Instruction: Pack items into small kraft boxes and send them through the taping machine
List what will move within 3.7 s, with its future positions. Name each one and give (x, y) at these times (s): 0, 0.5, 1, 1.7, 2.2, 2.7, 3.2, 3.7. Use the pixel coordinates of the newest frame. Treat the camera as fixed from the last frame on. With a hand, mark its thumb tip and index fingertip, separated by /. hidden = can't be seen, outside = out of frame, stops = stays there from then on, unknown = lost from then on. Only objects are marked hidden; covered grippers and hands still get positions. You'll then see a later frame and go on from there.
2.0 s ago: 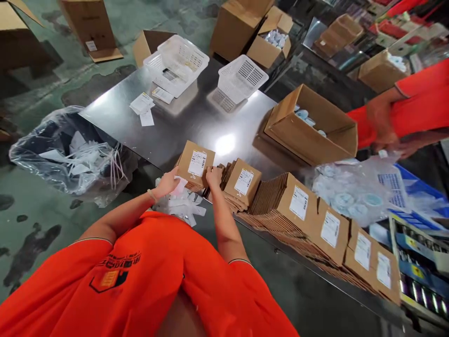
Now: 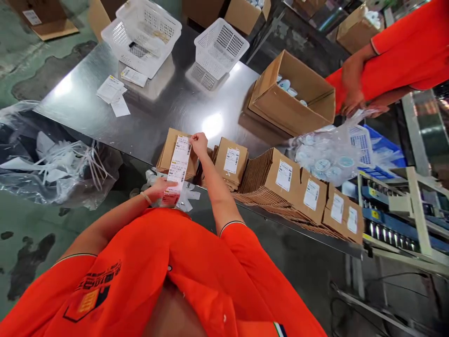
long strip of label backing paper: (173, 190) (170, 191) (175, 194) (164, 197) (173, 192) stops
flat kraft box: (179, 152) (179, 150) (224, 153) (234, 162) (234, 162) (234, 162) (234, 162) hidden
flat kraft box: hidden hidden (179, 151) (179, 151) (179, 151) (177, 151) (180, 152) (236, 162)
left hand: (181, 185)/(176, 184) (156, 176)/(158, 171) (170, 181)/(169, 178) (160, 185)/(157, 176) (173, 188)/(170, 185) unknown
right hand: (189, 140)/(190, 141) (183, 146)/(191, 139) (236, 156)/(237, 155) (155, 176)/(160, 176) (182, 160)/(182, 162) (179, 145)/(185, 132) (193, 156)/(194, 155) (187, 174)/(191, 167)

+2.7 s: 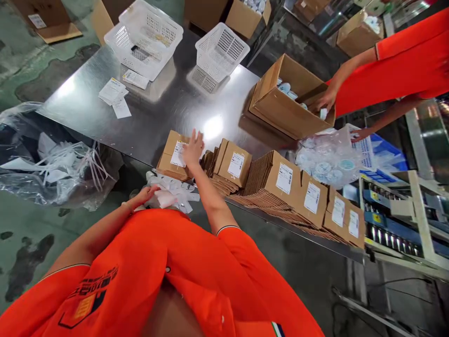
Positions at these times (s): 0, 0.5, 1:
flat kraft box: (177, 153) (180, 153) (237, 164)
right hand: (180, 146)/(186, 134) (194, 157)/(195, 157) (188, 176)/(192, 169)

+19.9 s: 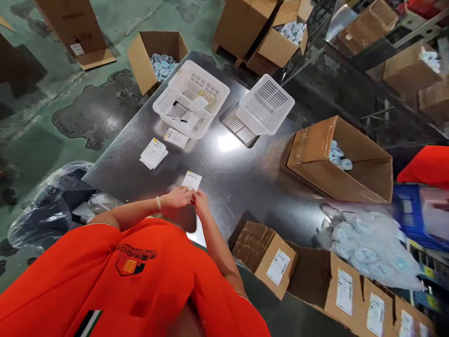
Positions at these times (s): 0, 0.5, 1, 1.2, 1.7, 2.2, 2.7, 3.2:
white printed label sheet: (192, 182) (203, 132) (192, 119) stops
white printed label sheet: hidden hidden hidden (161, 156) (168, 162) (188, 178) stops
left hand: (185, 194)/(186, 196) (146, 154)/(144, 148) (158, 163)/(151, 152) (157, 165)/(155, 156) (164, 169)/(163, 163) (153, 162)/(147, 152) (153, 163)/(148, 153) (150, 157)/(147, 154)
right hand: (193, 188)/(192, 194) (202, 136)/(204, 137) (178, 154)/(181, 154) (165, 165)/(169, 165) (169, 169)/(173, 166) (189, 181)/(192, 178) (188, 181)/(191, 177) (194, 184)/(196, 178)

